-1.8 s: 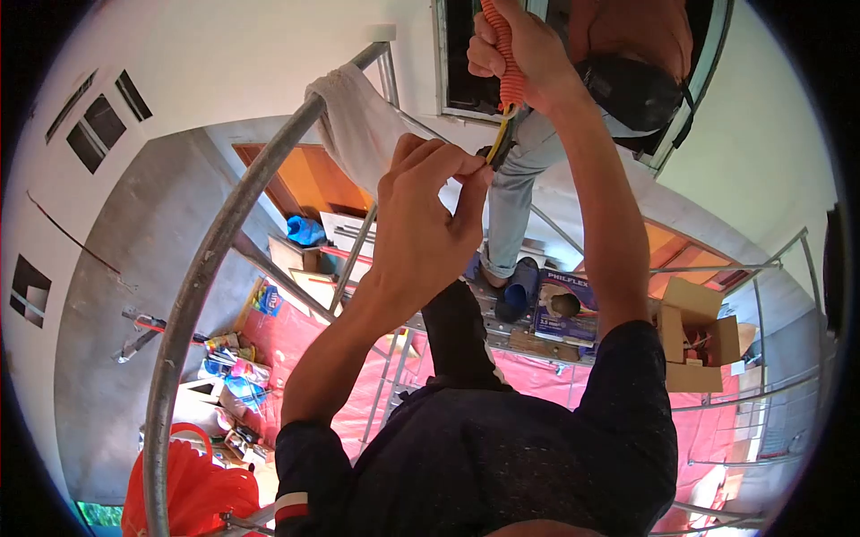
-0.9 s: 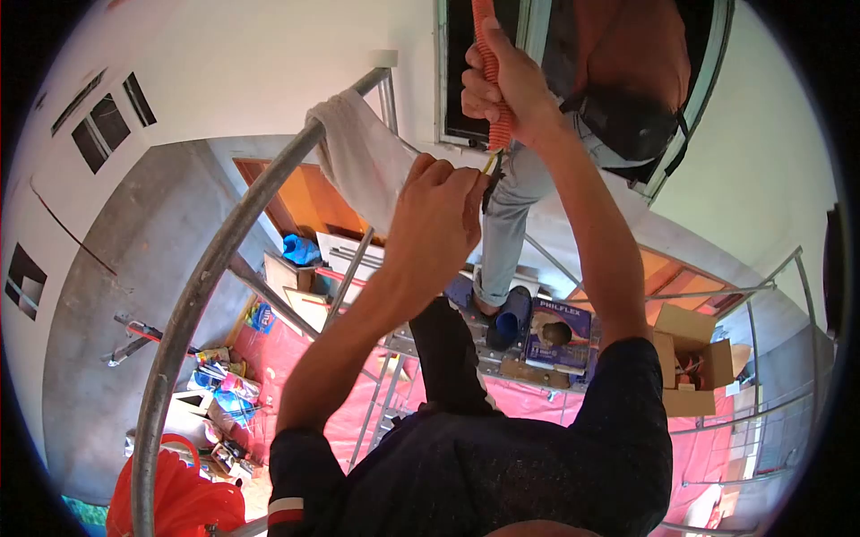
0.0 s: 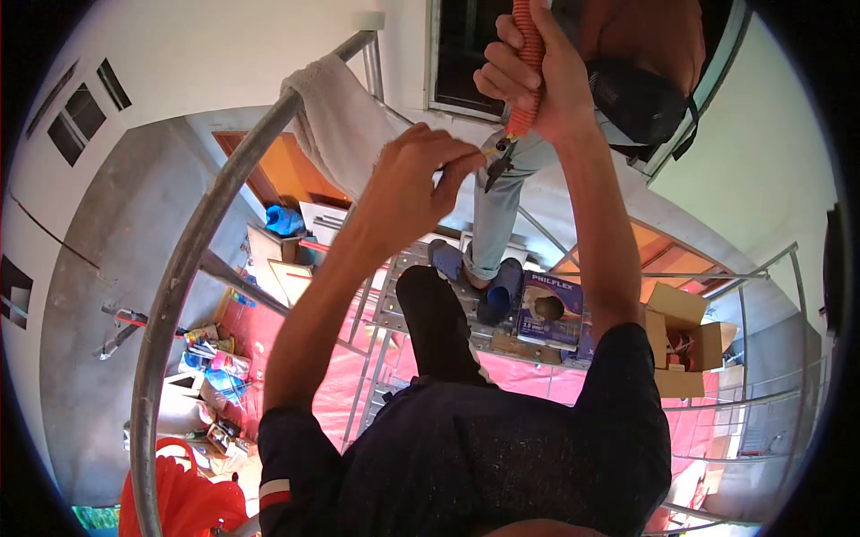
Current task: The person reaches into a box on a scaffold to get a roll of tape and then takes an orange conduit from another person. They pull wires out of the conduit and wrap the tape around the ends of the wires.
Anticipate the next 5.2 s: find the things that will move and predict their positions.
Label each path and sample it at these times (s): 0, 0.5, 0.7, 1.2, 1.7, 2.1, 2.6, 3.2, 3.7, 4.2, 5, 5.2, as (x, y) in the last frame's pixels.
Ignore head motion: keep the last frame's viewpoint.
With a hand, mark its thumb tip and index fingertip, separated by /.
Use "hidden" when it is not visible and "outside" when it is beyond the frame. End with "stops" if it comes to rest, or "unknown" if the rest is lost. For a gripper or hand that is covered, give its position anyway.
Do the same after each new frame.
orange corrugated conduit: (528, 64) (559, 70) (569, 73) (546, 80) (541, 59) (521, 75) (515, 75) (530, 12) (544, 59) (554, 63) (588, 67) (580, 58)
yellow wire: (493, 149) (543, 145) (551, 156) (524, 174) (514, 144) (499, 170) (497, 166) (542, 121) (543, 153) (559, 152) (582, 138) (574, 127)
dark wires with black taped ends: (500, 165) (534, 169) (545, 181) (533, 195) (517, 168) (505, 184) (502, 181) (549, 138) (557, 145) (556, 138) (597, 138) (590, 131)
left hand: (478, 165)/(477, 158) (542, 151)/(510, 154) (554, 166)/(513, 171) (521, 191)/(500, 214) (515, 154)/(491, 177) (491, 181)/(480, 208) (482, 172)/(473, 206) (546, 124)/(531, 155) (555, 140)/(535, 160) (540, 126)/(535, 117) (599, 91)/(589, 70) (594, 84)/(579, 72)
right hand: outside/(517, 43) outside/(550, 44) (588, 2)/(564, 51) (562, 16)/(552, 72) (560, 16)/(545, 58) (539, 20)/(526, 65) (532, 20)/(518, 67) (565, 19)/(523, 22) (565, 191)/(532, 186) (572, 182)/(549, 174) (572, 152)/(552, 152) (564, 145)/(546, 141)

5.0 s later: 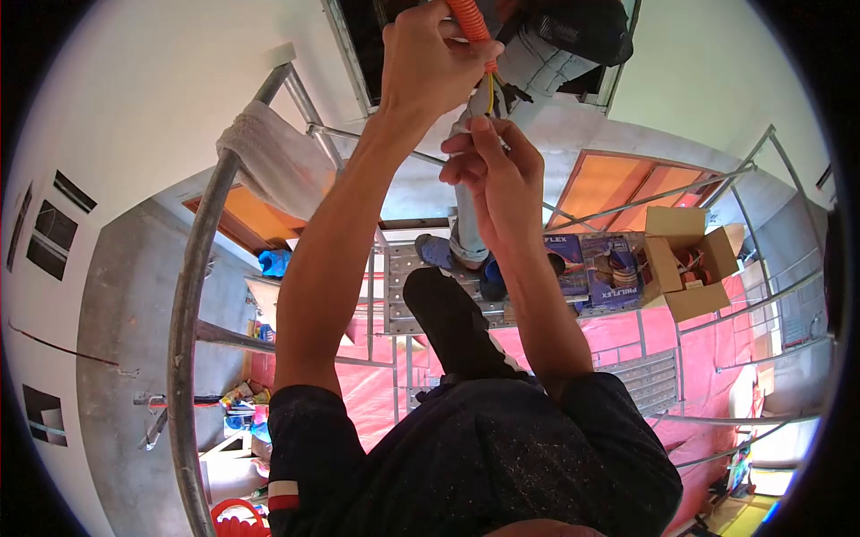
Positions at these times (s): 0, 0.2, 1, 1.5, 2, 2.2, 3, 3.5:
orange corrugated conduit: (472, 24) (460, 19) outside outside outside outside outside (387, 41)
yellow wire: (490, 97) (481, 90) (449, 104) (469, 113) (433, 127) (442, 131) (417, 147) (433, 128)
dark wires with black taped ends: (508, 91) (499, 87) (471, 106) (456, 117) (423, 145) (434, 149) (408, 138) (418, 117)
left hand: (492, 43)/(474, 27) (486, 38)/(465, 33) (458, 51)/(437, 41) outside/(446, 6) outside/(417, 21) outside/(429, 25) outside/(400, 24) outside/(386, 35)
right hand: (483, 116)/(467, 123) (475, 112)/(460, 114) (446, 100)/(440, 108) (479, 113)/(472, 156) (446, 133)/(452, 184) (449, 137)/(460, 183) (427, 162)/(427, 199) (435, 126)/(428, 142)

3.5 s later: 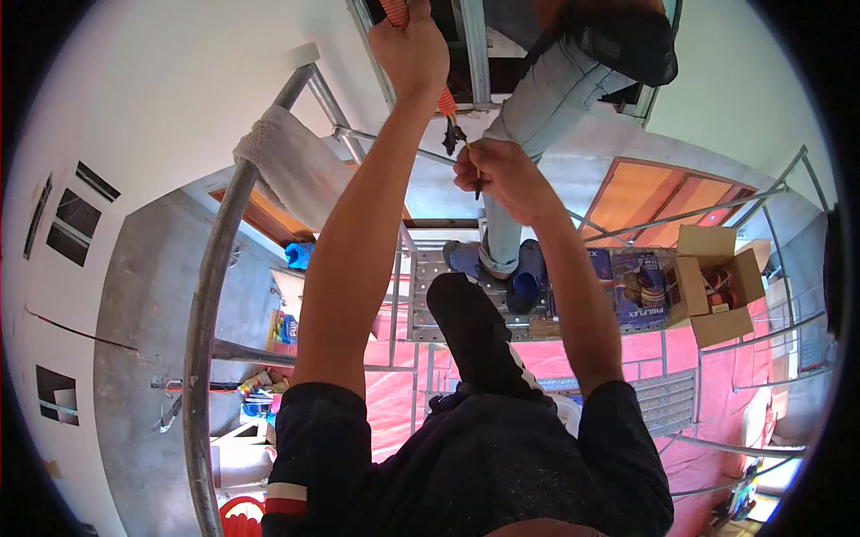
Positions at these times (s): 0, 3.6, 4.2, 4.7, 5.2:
orange corrugated conduit: (414, 47) hidden hidden hidden (341, 117)
yellow wire: (466, 148) hidden (539, 274) (525, 276) (513, 278)
dark wires with black taped ends: (450, 136) hidden hidden hidden (349, 160)

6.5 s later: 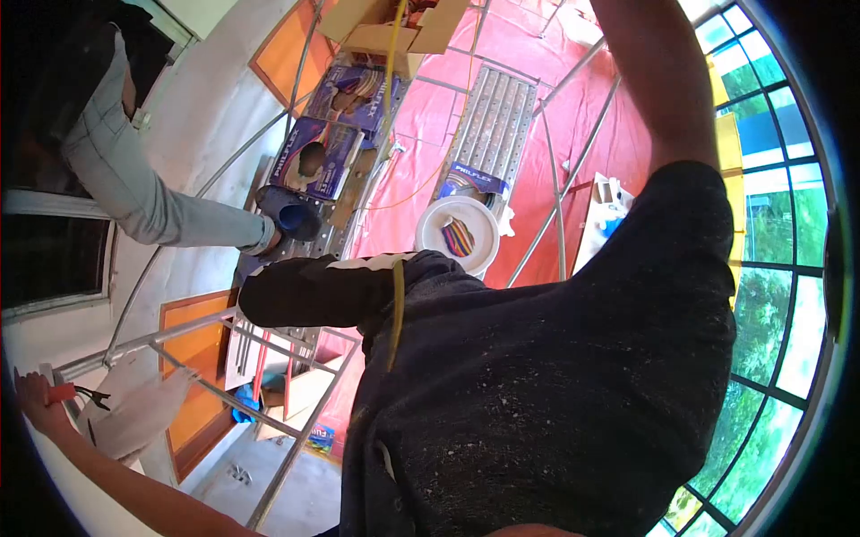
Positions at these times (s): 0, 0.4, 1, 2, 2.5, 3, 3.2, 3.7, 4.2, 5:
dark wires with black taped ends: hidden hidden (89, 395) (91, 397) (92, 398) (93, 393) (94, 392) (95, 385) (79, 392) (101, 477)

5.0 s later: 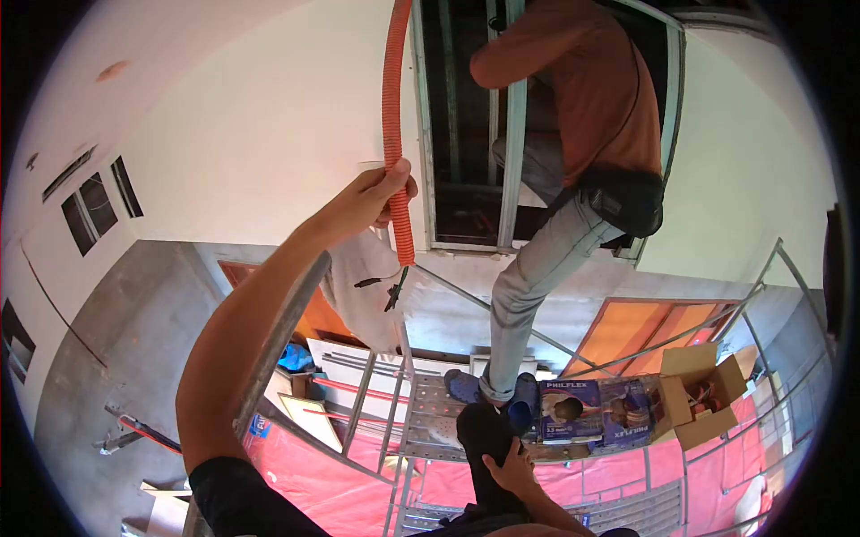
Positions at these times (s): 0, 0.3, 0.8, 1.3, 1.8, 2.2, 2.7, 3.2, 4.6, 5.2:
orange corrugated conduit: (392, 132) (376, 138) (385, 137) (376, 145) (385, 140) (385, 140) (382, 141) (381, 147) (382, 145) (382, 131)
dark wires with black taped ends: (395, 290) (371, 291) (384, 288) (367, 289) (373, 284) stops
left hand: (411, 161)/(407, 202) (385, 178)/(390, 206) (401, 197)/(406, 204) (388, 198)/(393, 205) stops
right hand: (483, 459)/(519, 438) (489, 458)/(526, 438) (495, 458)/(537, 434) (477, 453)/(522, 424) (485, 448)/(525, 423) (519, 424)/(526, 433) (523, 426)/(528, 441) (521, 422)/(528, 436) (526, 424)/(533, 440) (528, 426)/(530, 439)

